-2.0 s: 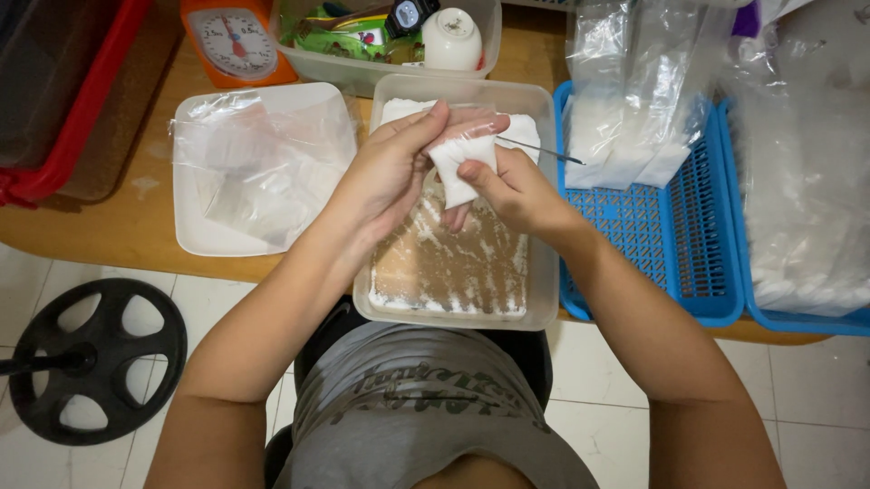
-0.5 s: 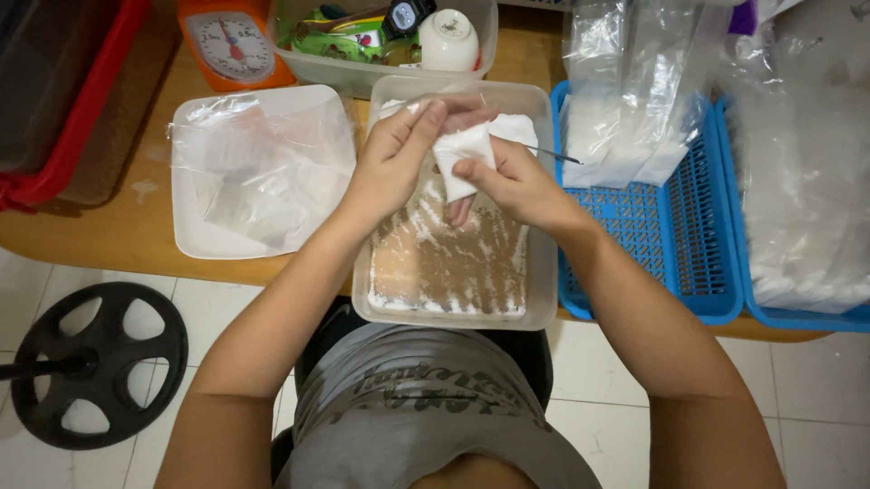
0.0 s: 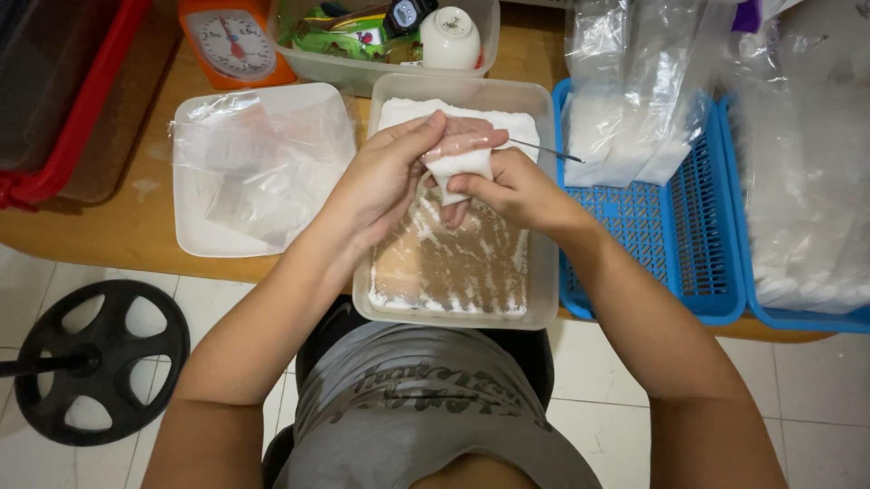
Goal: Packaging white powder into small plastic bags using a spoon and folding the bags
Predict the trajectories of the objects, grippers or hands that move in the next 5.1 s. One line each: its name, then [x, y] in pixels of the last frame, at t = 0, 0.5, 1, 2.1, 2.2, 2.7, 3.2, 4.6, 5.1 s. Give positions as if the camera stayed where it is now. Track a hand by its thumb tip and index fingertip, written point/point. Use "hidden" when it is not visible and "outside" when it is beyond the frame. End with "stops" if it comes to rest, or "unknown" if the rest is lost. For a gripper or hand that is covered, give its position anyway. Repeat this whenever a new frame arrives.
small plastic bag filled with white powder: [459, 167] [458, 163] [455, 164] [451, 170] [450, 176] [446, 179] [458, 199] [674, 170] [669, 167]
left hand: [465, 107]/[489, 134] [441, 101]/[479, 116] [438, 99]/[473, 113] [428, 109]/[463, 118] [428, 114]/[465, 114] [426, 110]/[464, 118] [489, 209]/[496, 183] [476, 204]/[492, 173] [476, 208]/[493, 178]
right hand: [443, 186]/[444, 214] [437, 198]/[448, 228] [433, 202]/[437, 222] [436, 189]/[443, 221] [445, 182]/[442, 210] [437, 196]/[448, 221] [474, 132]/[443, 132] [712, 113]/[686, 121] [730, 85]/[726, 77]

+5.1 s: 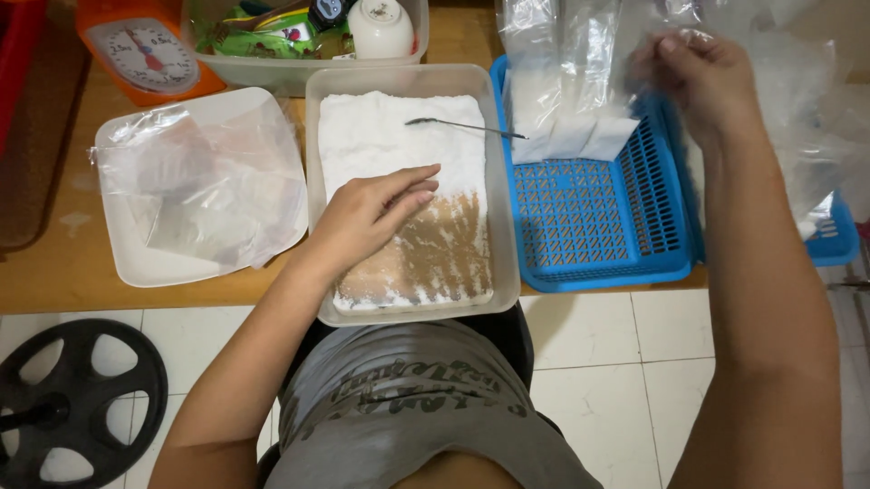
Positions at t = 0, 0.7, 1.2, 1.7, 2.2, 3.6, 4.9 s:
small clear plastic bag: hidden hidden hidden hidden hidden [189, 156] [206, 137]
left hand: [424, 198]/[438, 166] [430, 199]/[441, 172] [420, 198]/[437, 168] [246, 132]/[231, 107] [262, 136]/[249, 131] [238, 128]/[238, 125] [235, 150]/[216, 135]
right hand: [659, 45]/[655, 37] [602, 163]/[594, 160] [600, 163]/[593, 154] [490, 134]/[496, 130] [386, 196]/[400, 189] [388, 191]/[399, 180] [238, 111]/[233, 116]

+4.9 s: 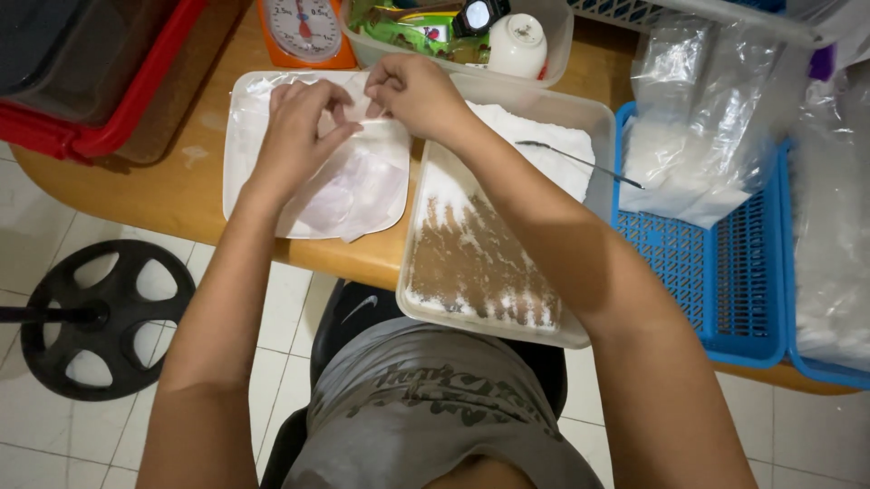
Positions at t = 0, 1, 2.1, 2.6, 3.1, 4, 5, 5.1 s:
small clear plastic bag: [340, 109] [391, 112] [505, 164] [494, 175] [489, 181] [490, 182] [493, 175] [495, 174]
left hand: [361, 128]/[350, 109] [402, 78]/[388, 77] [344, 79]/[332, 60] [521, 175]/[509, 110] [486, 163]/[496, 114] [484, 172]/[499, 125] [495, 158]/[485, 160] [497, 153]/[486, 156]
right hand: [373, 92]/[369, 96] [417, 79]/[428, 72] [527, 136]/[529, 141] [499, 151]/[500, 153] [496, 160]/[489, 158] [496, 160]/[491, 169] [502, 162]/[507, 172] [500, 166]/[508, 173]

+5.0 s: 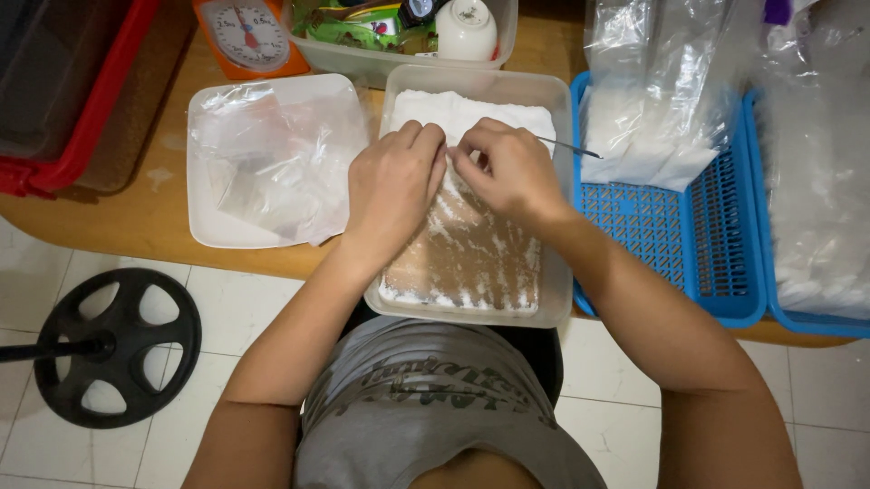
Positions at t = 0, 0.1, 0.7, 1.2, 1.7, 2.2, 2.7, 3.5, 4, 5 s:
small clear plastic bag: [447, 166] [449, 165] [443, 138] hidden hidden hidden hidden hidden hidden hidden
metal spoon: [556, 141] [556, 141] [506, 128] [550, 113] [546, 136] [545, 130] [541, 133] [546, 124] [503, 146] [525, 95]
left hand: [443, 149]/[435, 152] [445, 144]/[436, 148] [440, 139]/[434, 142] [441, 144]/[438, 143] [444, 142]/[441, 139] [443, 141]/[440, 141] [443, 141]/[440, 141] [440, 124]/[435, 131] [443, 133]/[440, 133] [428, 118]/[421, 126]
right hand: [456, 152]/[464, 161] [454, 157]/[464, 163] [558, 139]/[550, 123] [635, 90]/[625, 108] [579, 121]/[577, 123] [595, 107]/[580, 115] [567, 118]/[554, 122] [625, 103]/[603, 112] [565, 135]/[547, 134] [595, 62]/[585, 70]

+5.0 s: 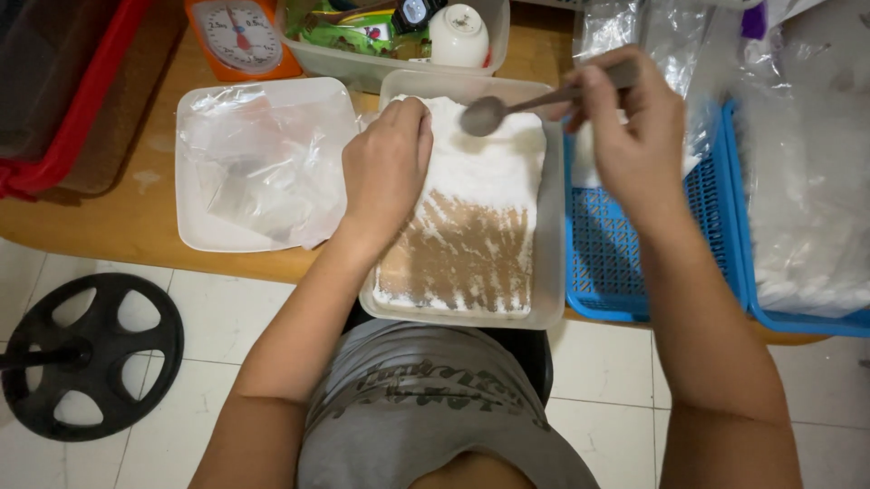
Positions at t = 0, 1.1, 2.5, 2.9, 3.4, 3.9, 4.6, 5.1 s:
metal spoon: [544, 99] [545, 121] [459, 130] [467, 101] [558, 135] [542, 133] [551, 116] [533, 118]
left hand: [424, 122]/[416, 130] [425, 132]/[425, 135] [425, 123]/[420, 126] [406, 107]/[399, 114] [429, 128]/[426, 132] stops
right hand: [589, 69]/[579, 77] [590, 99]/[576, 109] [484, 129]/[477, 121] [494, 88]/[487, 80] [593, 95]/[579, 110] [576, 99]/[565, 110] [601, 79]/[583, 95] [591, 87]/[576, 99]

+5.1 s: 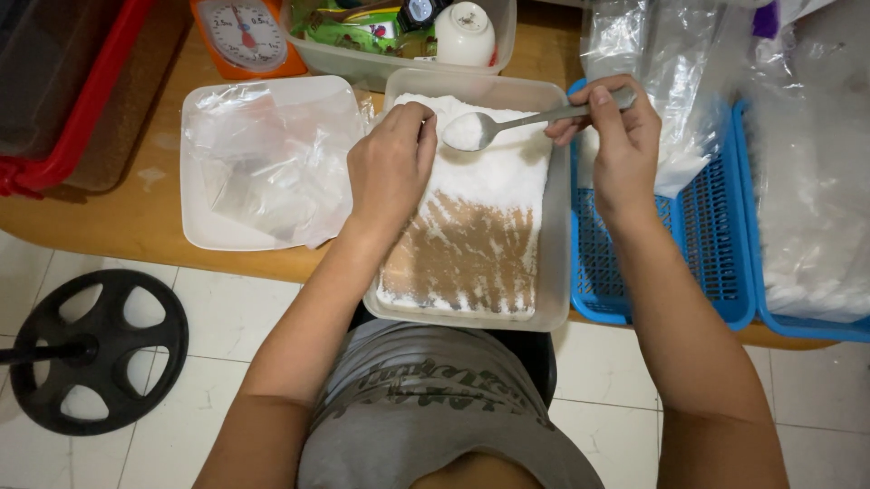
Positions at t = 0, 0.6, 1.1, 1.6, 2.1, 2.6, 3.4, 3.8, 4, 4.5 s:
metal spoon: [537, 118] [502, 130] [434, 125] [556, 112] [544, 126] [546, 119] [529, 123] [507, 133] [490, 139] [460, 123]
left hand: [427, 122]/[425, 128] [436, 121]/[433, 123] [408, 105]/[403, 107] [428, 122]/[426, 126] [428, 125]/[428, 128] [428, 125]/[428, 130] [430, 119]/[424, 126] [430, 118]/[427, 123] [430, 120]/[427, 124] [404, 111]/[400, 112]
right hand: [596, 87]/[581, 99] [537, 120]/[528, 121] [453, 139]/[444, 132] [597, 77]/[590, 91] [573, 100]/[567, 111] [578, 94]/[570, 104] [586, 94]/[574, 109] [543, 123]/[534, 125] [514, 143]/[510, 137] [484, 128]/[474, 119]

